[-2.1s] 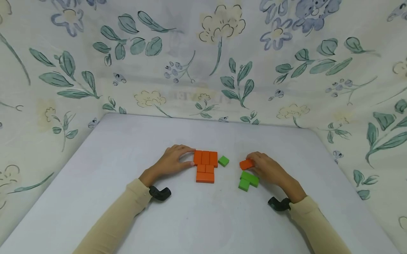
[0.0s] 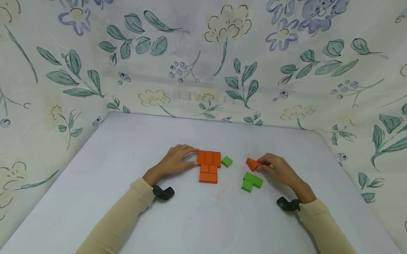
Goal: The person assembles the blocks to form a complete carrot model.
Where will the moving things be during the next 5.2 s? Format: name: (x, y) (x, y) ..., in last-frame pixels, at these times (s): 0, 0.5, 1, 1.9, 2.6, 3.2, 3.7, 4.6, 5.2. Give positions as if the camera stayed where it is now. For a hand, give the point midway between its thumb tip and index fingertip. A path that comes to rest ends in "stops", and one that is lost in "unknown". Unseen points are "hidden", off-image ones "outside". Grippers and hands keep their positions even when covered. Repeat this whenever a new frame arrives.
orange triangular block: (253, 164) (244, 159) (215, 180) (209, 184) stops
right hand: (255, 166) (247, 163) (216, 181) (209, 184) (209, 184) (209, 184) (244, 170) (254, 183) (254, 183)

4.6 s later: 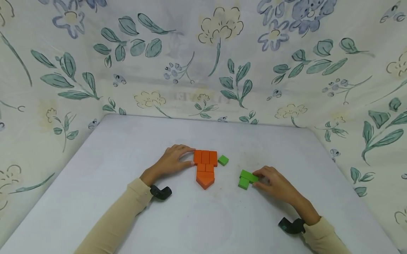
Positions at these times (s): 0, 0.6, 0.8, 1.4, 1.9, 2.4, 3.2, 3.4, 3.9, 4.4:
long green rectangular block: (249, 176) (249, 177) (250, 176) (251, 171) (240, 150) (218, 141) (205, 147) stops
right hand: (250, 181) (250, 181) (250, 181) (251, 174) (240, 153) (218, 143) (205, 147) stops

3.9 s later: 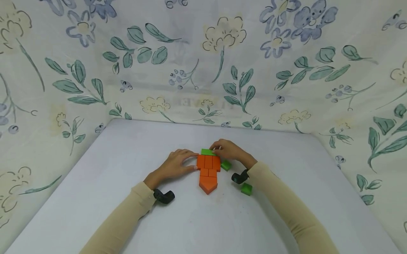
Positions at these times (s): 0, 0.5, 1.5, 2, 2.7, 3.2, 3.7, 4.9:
small green square block: (247, 189) (247, 189) (247, 189) (247, 189) (247, 189) (247, 187) (248, 186) (224, 143)
right hand: (207, 151) (207, 152) (208, 152) (208, 152) (234, 172) (241, 188) (246, 189) (221, 144)

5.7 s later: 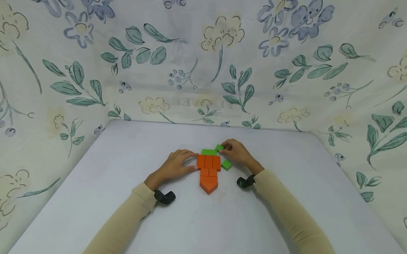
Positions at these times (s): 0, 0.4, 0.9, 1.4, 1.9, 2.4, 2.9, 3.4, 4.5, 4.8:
small green square block: (226, 165) (226, 165) (226, 165) (226, 165) (227, 166) (227, 166) (225, 152) (210, 136) (199, 146) (199, 147)
right hand: (217, 149) (216, 150) (217, 149) (225, 160) (226, 166) (225, 166) (222, 153) (208, 138) (196, 144) (195, 146)

